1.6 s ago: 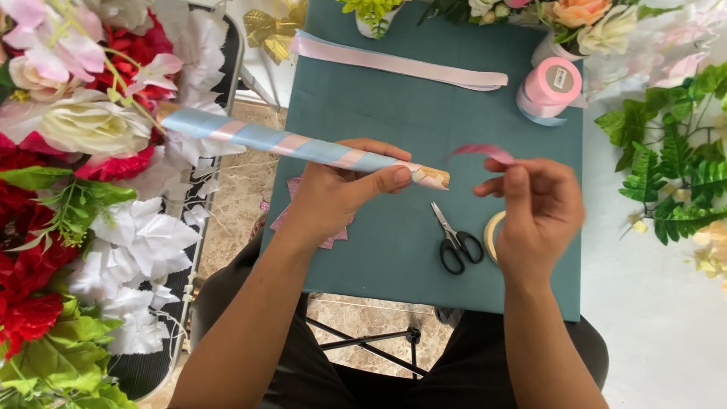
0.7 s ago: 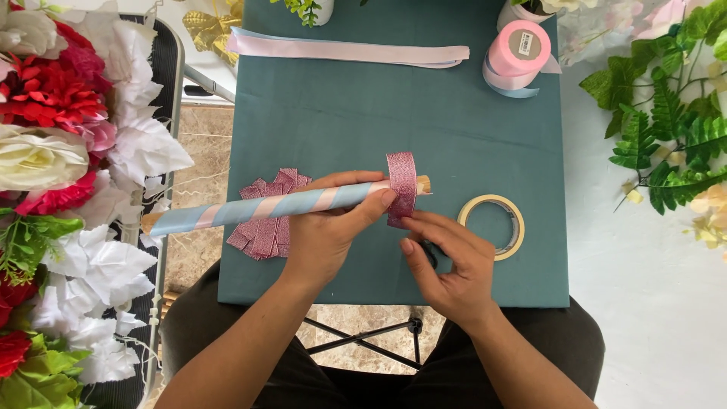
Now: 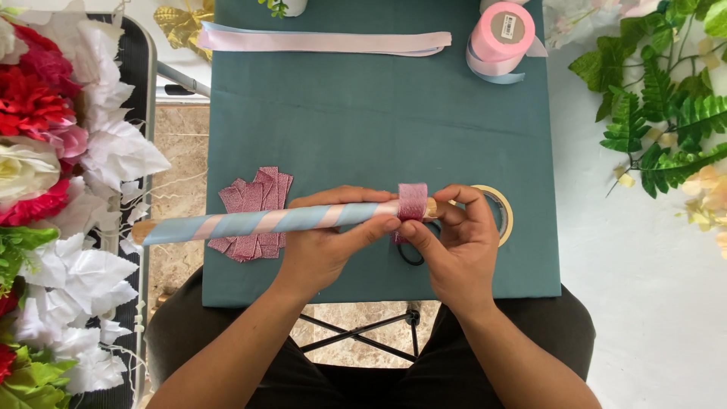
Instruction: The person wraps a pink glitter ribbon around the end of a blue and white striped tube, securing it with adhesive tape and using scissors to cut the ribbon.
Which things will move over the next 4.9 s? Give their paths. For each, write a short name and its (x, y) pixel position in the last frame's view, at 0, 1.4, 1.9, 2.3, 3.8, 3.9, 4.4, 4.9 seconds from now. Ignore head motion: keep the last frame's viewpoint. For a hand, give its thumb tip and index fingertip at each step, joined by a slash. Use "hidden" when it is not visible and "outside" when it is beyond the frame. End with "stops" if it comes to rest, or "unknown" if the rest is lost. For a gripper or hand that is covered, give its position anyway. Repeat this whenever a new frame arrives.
blue and pink striped tube: (284, 220) (283, 225) (298, 223) (310, 228) (293, 252) (292, 255) (288, 265) (284, 267)
pink glitter ribbon strip: (412, 204) (420, 209) (433, 221) (424, 219) (390, 223) (392, 227) (397, 240) (397, 241)
left hand: (396, 224)/(385, 198) (395, 227)/(382, 203) (408, 259)/(392, 190) (402, 253)/(381, 238) (383, 224)/(348, 269) (383, 227)/(346, 275) (364, 229)/(336, 283) (363, 239)/(340, 282)
right hand: (401, 226)/(433, 200) (408, 227)/(420, 193) (416, 231)/(429, 203) (416, 232)/(420, 207) (393, 235)/(405, 187) (392, 237)/(391, 210) (394, 238)/(389, 222) (393, 236)/(388, 222)

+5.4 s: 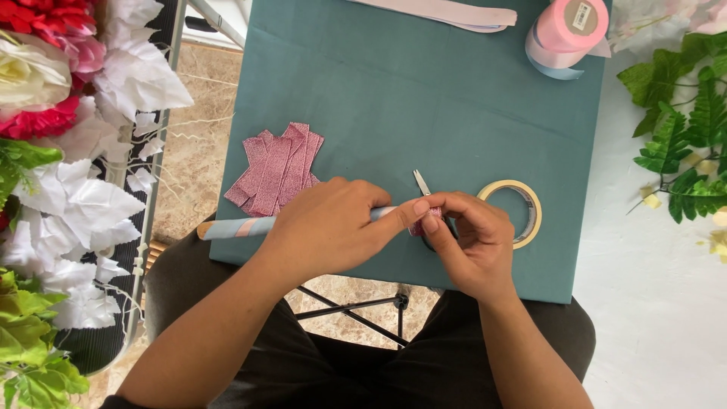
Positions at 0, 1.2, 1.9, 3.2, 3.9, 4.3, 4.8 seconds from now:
blue and pink striped tube: (318, 222) (330, 212) (327, 211) (302, 195) (276, 177) (232, 176) (232, 176)
pink glitter ribbon strip: (428, 217) (445, 214) (443, 210) (413, 201) (379, 154) (326, 149) (343, 146)
left hand: (419, 202)/(369, 251) (422, 222)/(399, 207) (435, 215)/(383, 218) (405, 201)/(346, 217) (365, 166)/(325, 187) (299, 161)/(293, 190) (319, 161)/(301, 177)
right hand: (418, 217)/(417, 204) (442, 221)/(452, 189) (442, 220)/(449, 190) (542, 182)/(539, 175) (270, 288)/(259, 283) (170, 236)/(180, 240) (163, 239)/(186, 250)

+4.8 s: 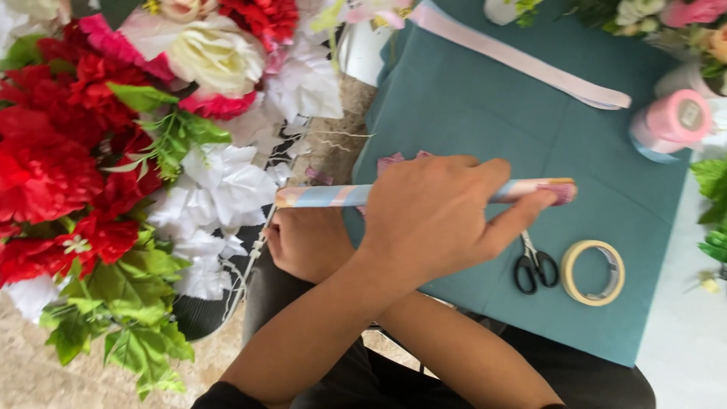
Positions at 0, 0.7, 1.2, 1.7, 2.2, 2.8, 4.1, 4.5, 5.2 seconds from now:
blue and pink striped tube: (426, 194) (415, 197) (439, 228) (462, 244) (449, 244) (441, 243) (439, 242) (443, 243) (448, 243)
pink glitter ribbon strip: (558, 193) (551, 200) (575, 272) (572, 306) (556, 306) (550, 305) (553, 301) (557, 298) (563, 297)
small piece of tape: hidden hidden hidden (618, 318) (588, 312) (571, 308) (558, 299) (563, 293) (567, 294)
left hand: (550, 203)/(479, 206) (539, 202)/(471, 214) (566, 270)/(495, 257) (567, 306)/(506, 286) (552, 303)/(497, 285) (546, 303)/(492, 288) (545, 298)/(494, 283) (551, 294)/(498, 279) (559, 294)/(504, 279)
right hand: (270, 228)/(286, 243) (261, 232)/(269, 241) (421, 340)/(424, 346) (638, 314)/(626, 320) (595, 312)/(598, 315) (582, 302)/(581, 316) (562, 303)/(565, 269) (572, 291)/(553, 268) (570, 278)/(552, 263)

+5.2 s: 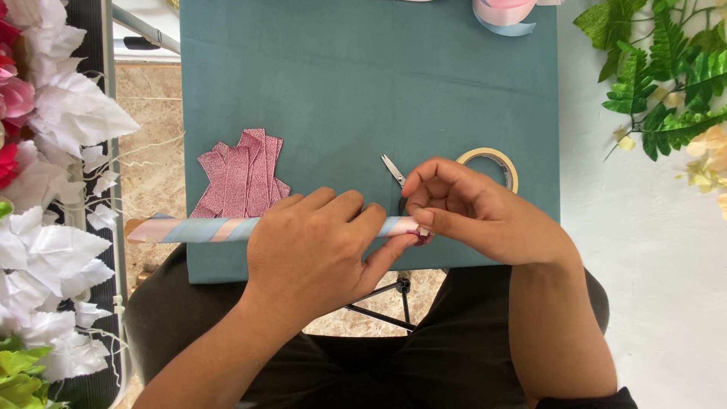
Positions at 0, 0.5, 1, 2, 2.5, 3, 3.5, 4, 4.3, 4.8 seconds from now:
blue and pink striped tube: (276, 228) (269, 228) (287, 220) (316, 218) (323, 217) (325, 220) (327, 217) (328, 207) (328, 209) (335, 219)
pink glitter ribbon strip: (419, 235) (406, 228) (401, 203) (408, 188) (408, 182) (410, 185) (420, 179) (418, 170) (418, 170) (414, 181)
left hand: (415, 234)/(359, 239) (398, 225)/(347, 232) (391, 206)/(340, 234) (370, 220)/(364, 206) (367, 203)/(360, 217) (363, 199)/(364, 229) (394, 238)/(388, 158) (373, 193)/(361, 189) (368, 193)/(368, 205) (371, 198)/(381, 231)
right hand: (418, 213)/(401, 203) (407, 216)/(392, 196) (406, 217)/(391, 175) (404, 206)/(402, 174) (405, 203)/(404, 155) (404, 206)/(402, 154) (410, 198)/(410, 168) (412, 195)/(422, 154) (407, 194)/(415, 157) (405, 203)/(405, 175)

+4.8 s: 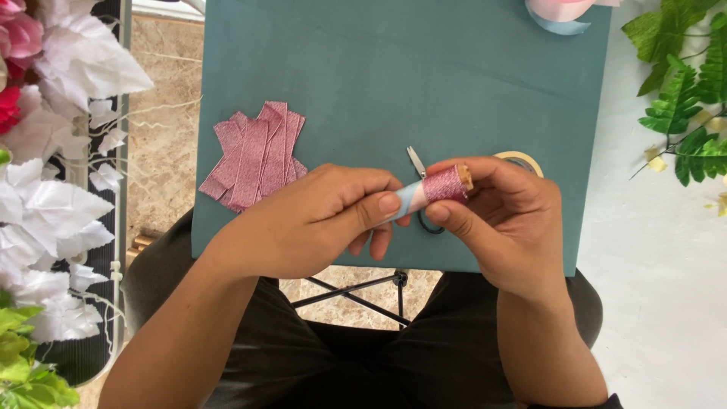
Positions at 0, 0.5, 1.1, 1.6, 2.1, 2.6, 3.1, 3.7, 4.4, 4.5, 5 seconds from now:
blue and pink striped tube: (354, 216) (354, 199) (347, 195) (353, 206) (351, 214) (345, 218) (306, 213) (305, 223) (297, 227) (302, 228) (274, 230)
pink glitter ribbon strip: (444, 185) (444, 168) (439, 163) (440, 172) (437, 186) (431, 195) (419, 191) (417, 199) (419, 201) (422, 199) (375, 194)
left hand: (399, 200)/(402, 234) (395, 200)/(387, 197) (389, 187)/(385, 199) (389, 189)/(376, 231) (386, 197)/(388, 234) (399, 192)/(384, 243) (409, 190)/(327, 231) (409, 199)/(326, 223) (417, 202)/(325, 221) (418, 202)/(330, 225) (354, 215)/(337, 276)
right hand: (432, 207)/(434, 177) (434, 190)/(434, 157) (430, 192)/(433, 162) (428, 199)/(437, 173) (424, 210)/(432, 172) (413, 209)/(422, 194) (404, 205)/(418, 157) (393, 214)/(406, 186) (416, 211)/(405, 187) (421, 207)/(410, 189) (437, 181)/(425, 224)

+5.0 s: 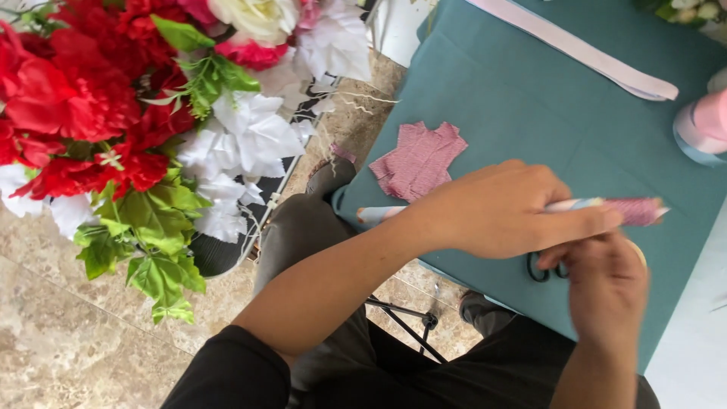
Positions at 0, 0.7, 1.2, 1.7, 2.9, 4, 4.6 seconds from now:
blue and pink striped tube: (505, 212) (471, 180) (465, 147) (459, 154) (541, 165) (563, 252) (564, 252)
pink glitter ribbon strip: (630, 211) (606, 144) (587, 94) (583, 102) (608, 125) (618, 236) (620, 237)
left hand: (619, 219)/(534, 265) (572, 186)/(537, 181) (559, 132)/(484, 159) (560, 140)/(482, 158) (589, 147)/(510, 207) (608, 249)/(557, 281) (608, 248)/(557, 281)
right hand: (581, 233)/(549, 266) (287, 194)/(300, 206) (283, 194)/(295, 210) (278, 197)/(293, 209) (487, 188)/(485, 192) (639, 258)/(635, 268) (637, 255)/(635, 264)

